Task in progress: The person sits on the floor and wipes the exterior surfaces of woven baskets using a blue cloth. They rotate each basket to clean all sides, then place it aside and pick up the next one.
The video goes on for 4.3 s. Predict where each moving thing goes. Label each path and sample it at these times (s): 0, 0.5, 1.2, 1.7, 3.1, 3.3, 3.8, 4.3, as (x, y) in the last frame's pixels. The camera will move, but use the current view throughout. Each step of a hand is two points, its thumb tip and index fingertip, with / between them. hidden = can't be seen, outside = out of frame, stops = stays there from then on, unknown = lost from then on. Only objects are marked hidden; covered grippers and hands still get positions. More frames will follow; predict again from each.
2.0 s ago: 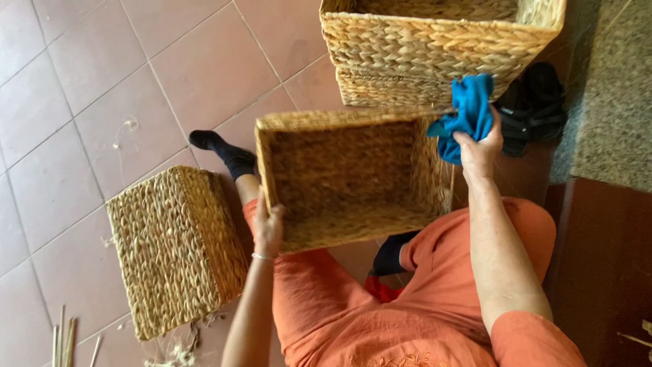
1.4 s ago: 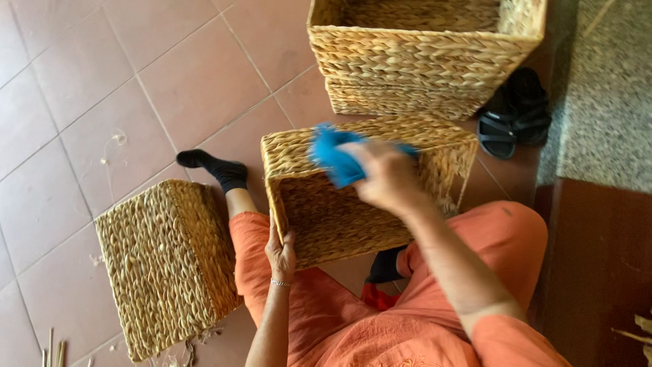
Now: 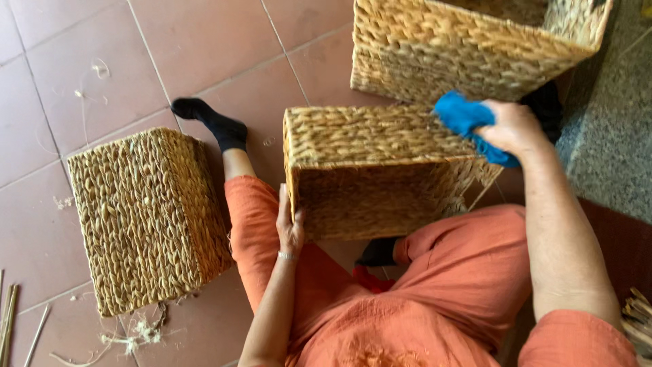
blue cloth: (469, 122) (518, 123) (451, 136) (344, 183) (493, 135) (506, 153) (461, 161) (378, 185)
rectangular woven basket: (385, 171) (385, 159) (372, 174) (386, 175) (382, 177) (383, 163) (387, 177) (398, 176)
left hand: (299, 209)/(285, 188) (305, 205)/(288, 180) (297, 199)/(280, 181) (296, 215)/(279, 196) (300, 226)/(287, 205) (314, 241)/(294, 215) (316, 215)/(310, 202) (311, 219)/(307, 205)
right hand: (477, 134)/(472, 111) (514, 130)/(521, 110) (445, 159)/(442, 139) (349, 195)/(342, 191) (495, 125)/(492, 114) (511, 137)/(506, 128) (430, 171)/(436, 164) (385, 185)/(381, 187)

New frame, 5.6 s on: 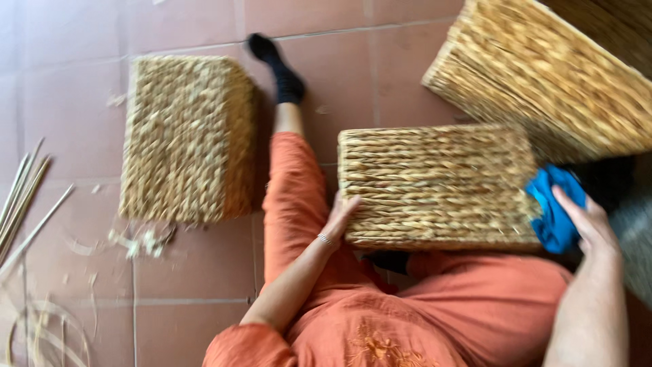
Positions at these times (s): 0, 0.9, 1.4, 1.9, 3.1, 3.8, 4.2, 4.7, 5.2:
blue cloth: (555, 207) (319, 24) (311, 68) (383, 118) (510, 153) (499, 183) (500, 201) (592, 184) (527, 161)
rectangular woven basket: (438, 187) (197, 120) (136, 117) (139, 120) (133, 130) stops
rectangular woven basket: (565, 61) (565, 61) (565, 61) (565, 61) (565, 61) (617, 31) (559, 113) (426, 179) (419, 163)
left hand: (358, 197)/(349, 185) (153, 242)/(137, 217) (148, 213)/(130, 210) (149, 209)/(130, 205) (397, 118)/(406, 87) (548, 38)/(514, 26) (520, 29)/(487, 28) (383, 142)/(362, 145) (339, 134)/(328, 115)
right hand: (553, 186)/(554, 181) (321, 39)/outside (308, 62)/(301, 23) (381, 104)/(383, 79) (541, 137)/(538, 128) (523, 166)/(516, 159) (562, 189)/(557, 181) (559, 189)/(598, 184) (485, 166)/(506, 154)

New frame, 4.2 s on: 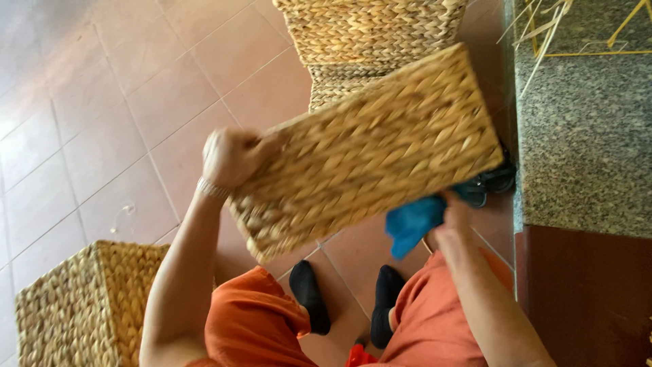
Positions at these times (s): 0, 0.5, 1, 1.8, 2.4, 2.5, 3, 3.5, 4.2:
blue cloth: (416, 221) (438, 176) (384, 189) (400, 185) (360, 203) (413, 184) (294, 264) (328, 232) (403, 193)
rectangular woven basket: (365, 153) (344, 246) (330, 234) (335, 243) (345, 246) (343, 252) (351, 245) (347, 245) (350, 236)
left hand: (277, 139)/(269, 145) (288, 237)/(280, 248) (259, 250)/(251, 239) (263, 257)/(256, 241) (272, 264)/(260, 249) (270, 262)/(259, 247) (256, 262)/(260, 248) (254, 263)/(260, 249) (264, 251)/(268, 241)
right hand: (443, 186)/(440, 181) (425, 192)/(440, 173) (366, 209)/(369, 193) (389, 200)/(389, 188) (360, 216)/(358, 203) (402, 183)/(413, 166) (307, 282)/(292, 266) (328, 263)/(325, 246) (399, 226)/(394, 215)

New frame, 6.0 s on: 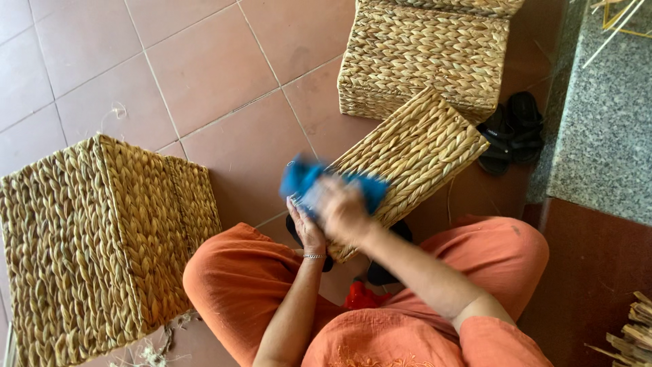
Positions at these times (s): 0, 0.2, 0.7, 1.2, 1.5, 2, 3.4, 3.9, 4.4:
blue cloth: (321, 187) (316, 183) (377, 138) (459, 131) (389, 169) (437, 137) (474, 135) (439, 175) (360, 232)
rectangular woven basket: (392, 171) (393, 172) (388, 175) (384, 178) (385, 179) (380, 179) (381, 182) (392, 163) (376, 179)
left hand: (302, 207)/(288, 194) (305, 206)/(289, 195) (300, 205)/(288, 196) (304, 203)/(286, 197) (295, 205)/(282, 195) (301, 205)/(286, 195) (299, 209)/(287, 205) (287, 181)/(287, 174) (301, 158)/(307, 166)
right hand: (325, 192)/(315, 180) (323, 183)/(320, 186) (378, 157)/(378, 146) (447, 152)/(455, 133) (388, 196)/(383, 186) (434, 155)/(438, 141) (479, 120)/(482, 115) (430, 192)/(448, 164) (376, 210)/(371, 191)

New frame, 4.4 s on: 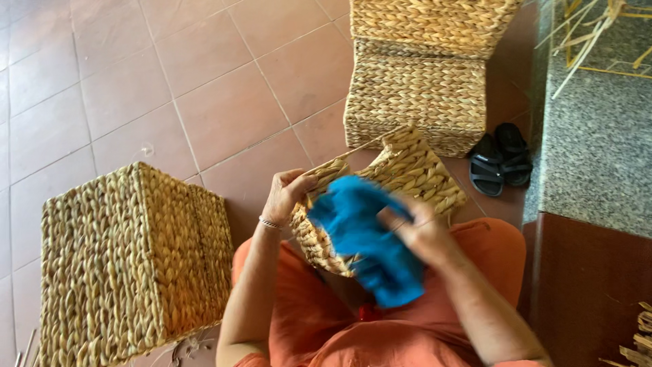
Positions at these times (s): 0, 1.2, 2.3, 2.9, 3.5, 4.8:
blue cloth: (367, 234) (402, 126) (332, 184) (323, 210) (337, 145) (334, 111)
rectangular woven basket: (379, 194) (369, 183) (364, 157) (353, 154) (348, 164) (352, 173)
left hand: (313, 176)/(318, 184) (312, 182)/(318, 182) (299, 173)/(313, 181) (289, 175)/(300, 184) (289, 178)/(300, 188) (293, 180)/(308, 191)
right hand: (380, 213)/(375, 199) (393, 155)/(399, 146) (340, 201)/(333, 181) (335, 230)/(322, 217) (338, 160)/(339, 156) (335, 112)/(334, 101)

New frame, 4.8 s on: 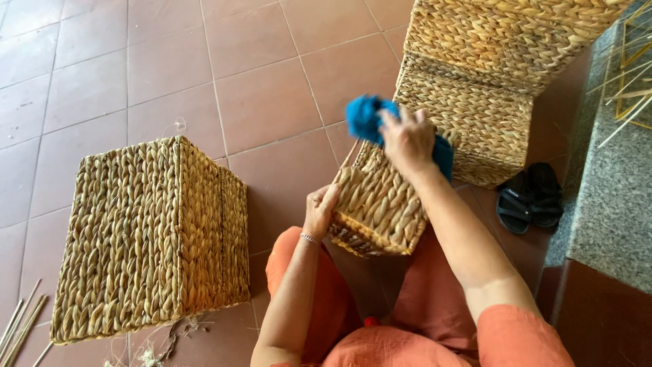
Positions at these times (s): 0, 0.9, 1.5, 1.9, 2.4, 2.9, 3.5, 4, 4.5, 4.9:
blue cloth: (382, 124) (408, 125) (425, 125) (358, 225) (397, 133) (382, 140) (373, 210) (394, 171) (440, 140) (447, 164)
rectangular woven basket: (385, 189) (374, 179) (378, 179) (379, 174) (377, 178) (387, 182) (397, 172) (386, 180) (383, 182) (379, 199)
left hand: (326, 184)/(337, 198) (316, 181)/(324, 190) (318, 182)/(328, 186) (313, 182)/(323, 187) (309, 180)/(336, 185) (322, 178)/(333, 196) (327, 179)/(337, 186) (319, 178)/(328, 182) (322, 182)/(331, 191) (311, 194)/(317, 193)
right hand: (383, 126)/(383, 115) (401, 142)/(406, 132) (418, 134)/(421, 125) (367, 238)/(358, 229) (392, 145)/(391, 144) (377, 140)/(380, 138) (380, 220)/(371, 214) (400, 183)/(402, 185) (454, 153)/(455, 146) (455, 156)/(449, 150)

